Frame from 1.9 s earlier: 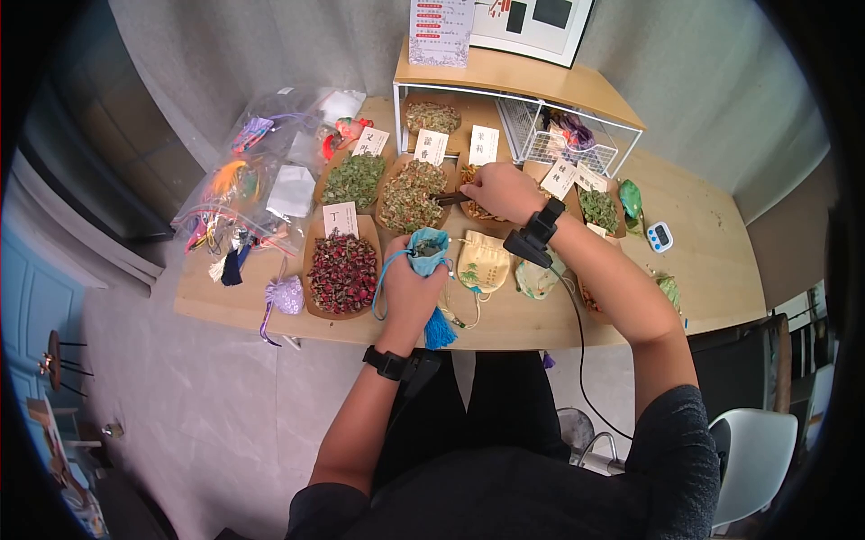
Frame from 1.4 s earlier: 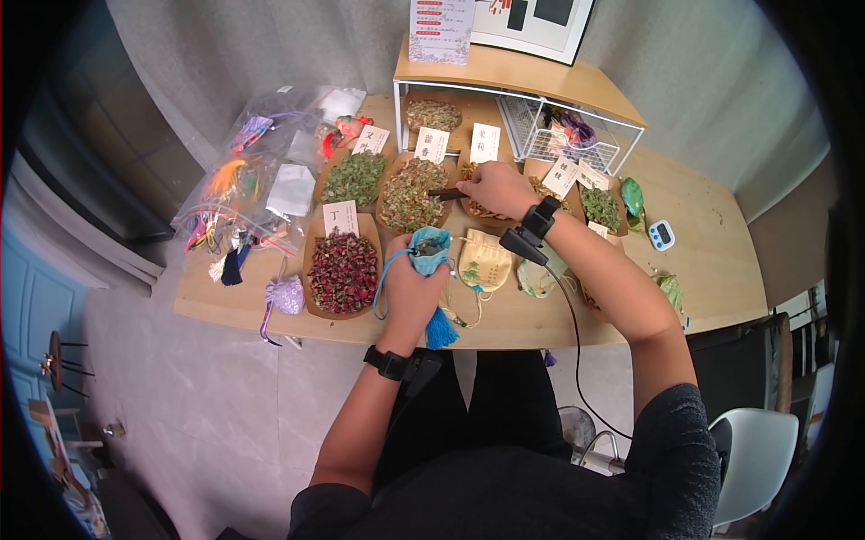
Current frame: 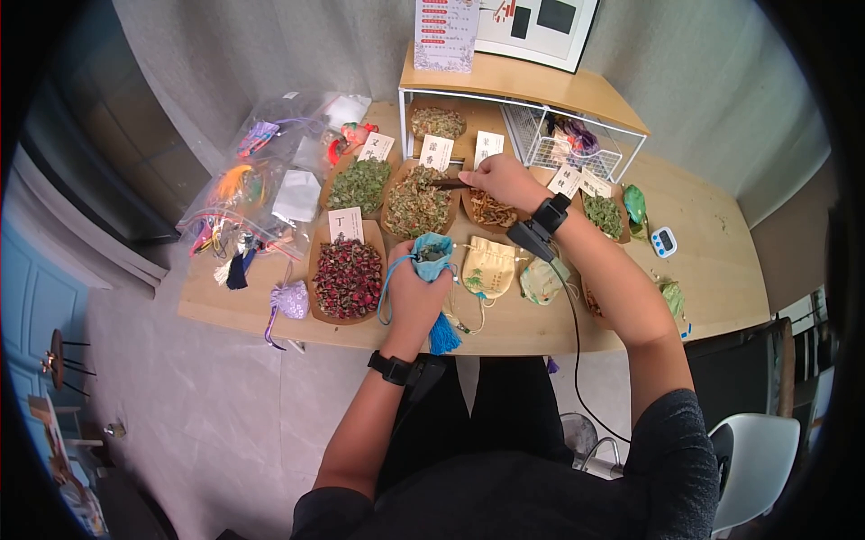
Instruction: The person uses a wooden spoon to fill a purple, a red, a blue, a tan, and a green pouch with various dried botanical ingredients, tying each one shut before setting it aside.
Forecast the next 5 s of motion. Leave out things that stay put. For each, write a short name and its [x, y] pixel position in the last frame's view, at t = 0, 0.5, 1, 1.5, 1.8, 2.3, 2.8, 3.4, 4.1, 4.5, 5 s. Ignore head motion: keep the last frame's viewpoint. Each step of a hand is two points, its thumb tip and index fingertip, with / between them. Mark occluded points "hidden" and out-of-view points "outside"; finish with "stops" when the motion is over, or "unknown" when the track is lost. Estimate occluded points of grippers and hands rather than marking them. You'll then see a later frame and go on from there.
blue drawstring pouch with tassel: [431, 259] [429, 257] [426, 259] [428, 259] [430, 258] [429, 258] [422, 261] [419, 261] [448, 270] stops
dark wooden tongs (spoon): [450, 184] [455, 193] [465, 225] [455, 234] [449, 240] [463, 208] [458, 190] [463, 229] [464, 216] [450, 220] [447, 217]
left hand: [445, 266]/[422, 247] [443, 265]/[418, 246] [445, 265]/[419, 247] [441, 266]/[417, 246] [442, 265]/[419, 246] [443, 266]/[419, 247] [438, 267]/[411, 245] [441, 267]/[410, 248] [462, 282]/[444, 256] stops
right hand: [459, 175]/[483, 190] [466, 185]/[493, 199] [476, 216]/[504, 224] [468, 222]/[497, 220] [473, 236]/[478, 218] [491, 206]/[499, 197] [488, 188]/[509, 201] [474, 272]/[482, 271] [492, 216]/[500, 216] [466, 227]/[478, 227] [455, 224]/[458, 214]

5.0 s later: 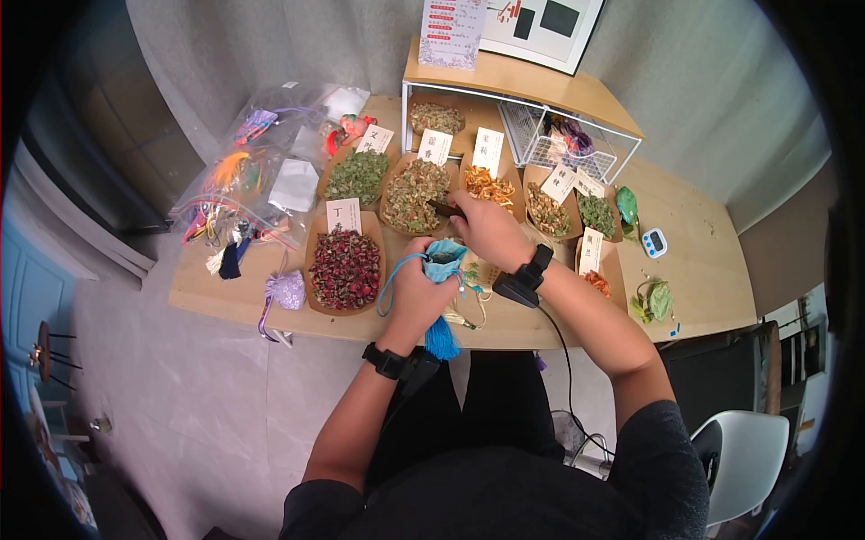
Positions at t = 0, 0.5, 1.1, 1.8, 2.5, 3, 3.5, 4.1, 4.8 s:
blue drawstring pouch with tassel: [443, 262] [441, 262] [431, 256] [425, 250] [418, 252] [417, 255] stops
dark wooden tongs (spoon): [447, 211] [437, 209] [438, 194] [440, 198] [449, 239] [446, 245] [444, 249] [450, 248] [454, 229]
left hand: [456, 272]/[439, 245] [457, 271]/[439, 247] [449, 263]/[425, 241] [442, 257]/[418, 239] [440, 263]/[413, 236] [436, 265]/[411, 237] [436, 264]/[413, 234] [437, 267]/[418, 237] [443, 269]/[419, 238]
right hand: [455, 218]/[458, 208] [462, 234]/[451, 212] [467, 227]/[452, 197] [477, 234]/[456, 199] [493, 274]/[466, 235] [493, 279]/[465, 243] [495, 280]/[465, 246] [480, 246]/[458, 236] [487, 224]/[470, 215]

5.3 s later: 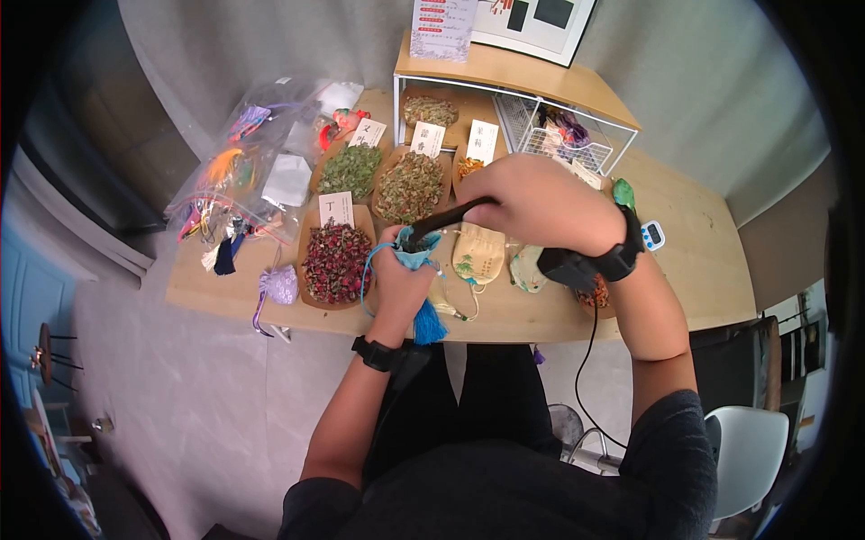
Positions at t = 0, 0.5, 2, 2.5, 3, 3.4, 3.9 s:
blue drawstring pouch with tassel: [415, 250] [431, 259] [428, 258] [419, 251] [418, 248] stops
dark wooden tongs (spoon): [446, 217] [433, 218] [431, 211] [434, 202] [436, 194] [444, 197] [454, 231]
left hand: [435, 261]/[410, 231] [444, 274]/[428, 241] [441, 270]/[425, 239] [435, 258]/[411, 234] stops
right hand: [479, 215]/[468, 204] [458, 226]/[457, 216] [441, 210]/[448, 209] [449, 207]/[457, 201] [455, 199]/[462, 194] [465, 203]/[470, 194] [480, 236]/[486, 225]

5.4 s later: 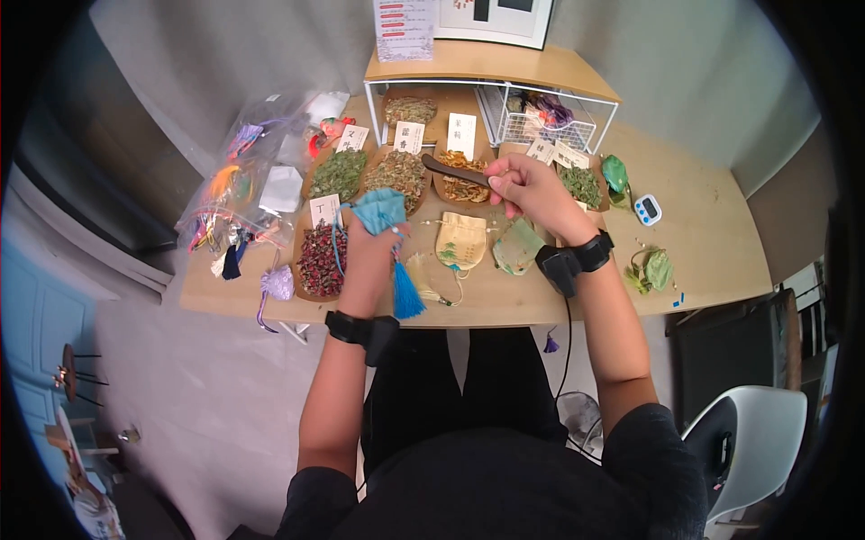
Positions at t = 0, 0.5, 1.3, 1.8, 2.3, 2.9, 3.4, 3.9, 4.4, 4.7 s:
blue drawstring pouch with tassel: [380, 212] [380, 160] [366, 159] [361, 156] [354, 166] [358, 154] [356, 129] [296, 152] [292, 170] [294, 168]
dark wooden tongs (spoon): [458, 173] [472, 188] [478, 188] [478, 192] [458, 196] [459, 195] [464, 219] [455, 238] [498, 244] [412, 325]
tan drawstring pouch with tassel: [461, 240] [461, 240] [461, 240] [461, 240] [461, 240] [461, 240] [453, 238] [462, 236] [457, 242] [441, 233]
left hand: [404, 225]/[388, 202] [396, 169]/[392, 160] [381, 171]/[381, 157] [378, 172]/[378, 155] [370, 176]/[372, 163] [385, 167]/[384, 144] [388, 145]/[382, 120] [327, 159]/[325, 140] [319, 178]/[316, 157] [325, 181]/[316, 155]
right hand: [491, 180]/[489, 180] [501, 200]/[494, 196] [506, 200]/[500, 196] [493, 225]/[485, 213] [463, 219]/[452, 223] [466, 220]/[456, 227] [452, 254]/[454, 253] [455, 269]/[460, 266] [496, 258]/[509, 257] [444, 326]/[427, 306]

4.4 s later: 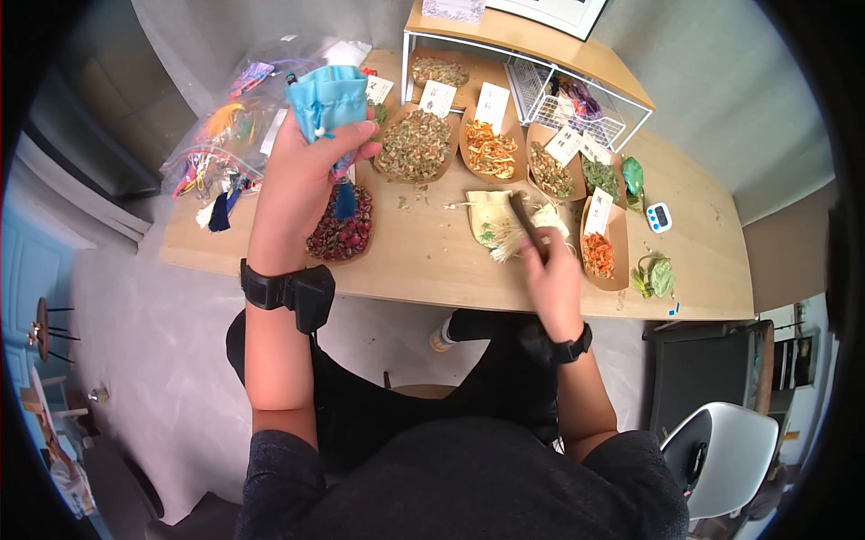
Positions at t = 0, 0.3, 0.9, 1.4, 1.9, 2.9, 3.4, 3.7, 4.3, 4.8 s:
blue drawstring pouch with tassel: [328, 105] [335, 103] [290, 110] [310, 111] [313, 112] [341, 150] [344, 163] [341, 154] [293, 132] [260, 144]
dark wooden tongs (spoon): [528, 227] [427, 302] [451, 213] [422, 202] [449, 192] [413, 225] [428, 217] [452, 182] [446, 126] [453, 131]
left hand: [364, 120]/[359, 95] [375, 123]/[362, 93] [327, 122]/[322, 85] [345, 130]/[337, 92] [347, 131]/[339, 97] [368, 173]/[355, 139] [370, 183]/[352, 149] [367, 176]/[351, 143] [339, 152]/[318, 123] [287, 163]/[260, 133]
right hand: [525, 242]/[536, 242] [462, 306]/[446, 283] [467, 246]/[439, 219] [427, 219]/[406, 189] [454, 221]/[435, 190] [436, 238]/[406, 214] [434, 255]/[408, 245] [442, 208]/[429, 194] [453, 137]/[444, 145] [458, 146]/[449, 129]

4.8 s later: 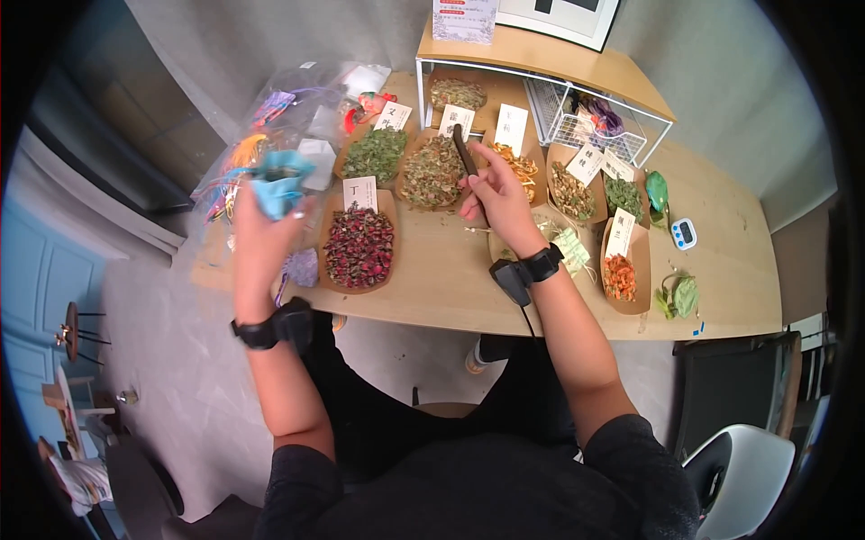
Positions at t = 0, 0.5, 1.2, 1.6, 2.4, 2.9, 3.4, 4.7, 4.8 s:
blue drawstring pouch with tassel: [280, 184] [361, 209] [370, 197] [369, 200] [363, 196] [366, 193] [365, 190] [378, 191] [373, 195]
dark wooden tongs (spoon): [468, 161] [473, 165] [435, 162] [400, 174] [387, 195] [395, 165] [409, 139] [424, 155] [420, 160]
left hand: [307, 201]/[279, 173] [371, 234]/[364, 186] [371, 217]/[369, 176] [370, 219]/[365, 178] [377, 218]/[367, 176] [370, 216]/[363, 180] [365, 214]/[355, 178] [342, 205]/[317, 183] [374, 212]/[342, 151]
right hand: [474, 176]/[464, 158] [492, 170]/[468, 150] [449, 184]/[446, 164] [418, 191]/[418, 172] [380, 205]/[385, 192] [384, 192]/[381, 162] [411, 167]/[407, 163] [397, 186]/[397, 181] [391, 191]/[390, 185]

